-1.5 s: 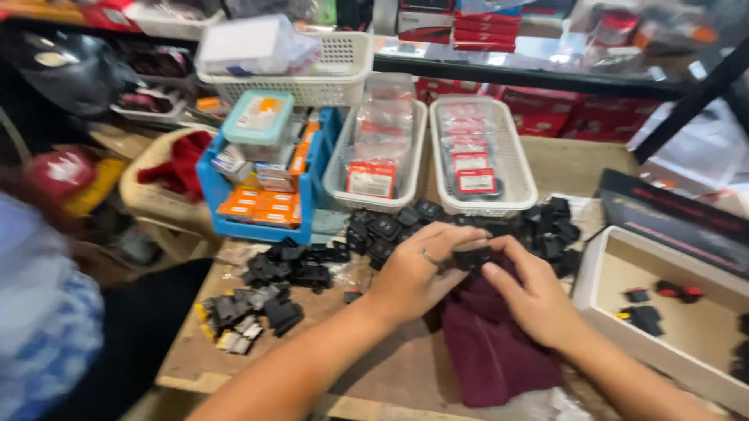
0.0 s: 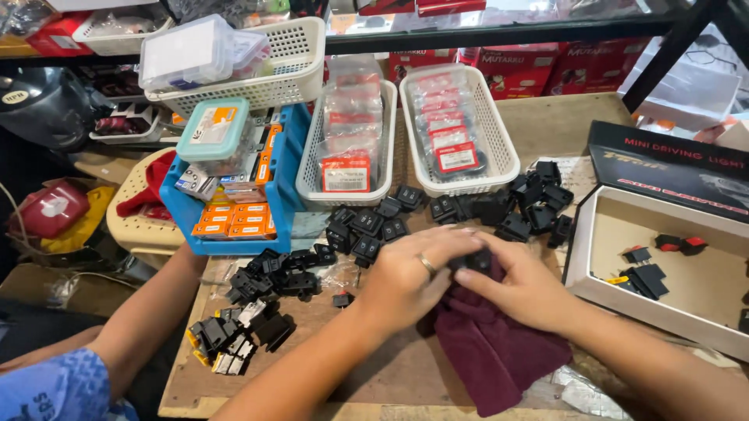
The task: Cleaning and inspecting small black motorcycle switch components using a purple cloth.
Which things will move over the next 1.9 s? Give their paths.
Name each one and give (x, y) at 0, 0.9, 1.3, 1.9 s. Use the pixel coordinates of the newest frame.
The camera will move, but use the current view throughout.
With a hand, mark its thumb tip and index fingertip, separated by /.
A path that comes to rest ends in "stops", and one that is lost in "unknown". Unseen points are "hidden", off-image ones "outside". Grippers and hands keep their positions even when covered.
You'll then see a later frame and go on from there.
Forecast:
small black switch: (472, 262) (477, 261) (470, 255) (451, 237)
left hand: (450, 259)/(483, 240) (464, 255)/(490, 219) (476, 262)/(481, 213) (452, 233)/(445, 213)
right hand: (462, 273)/(459, 259) (485, 264)/(463, 254) (491, 240)/(466, 267) (458, 262)/(473, 285)

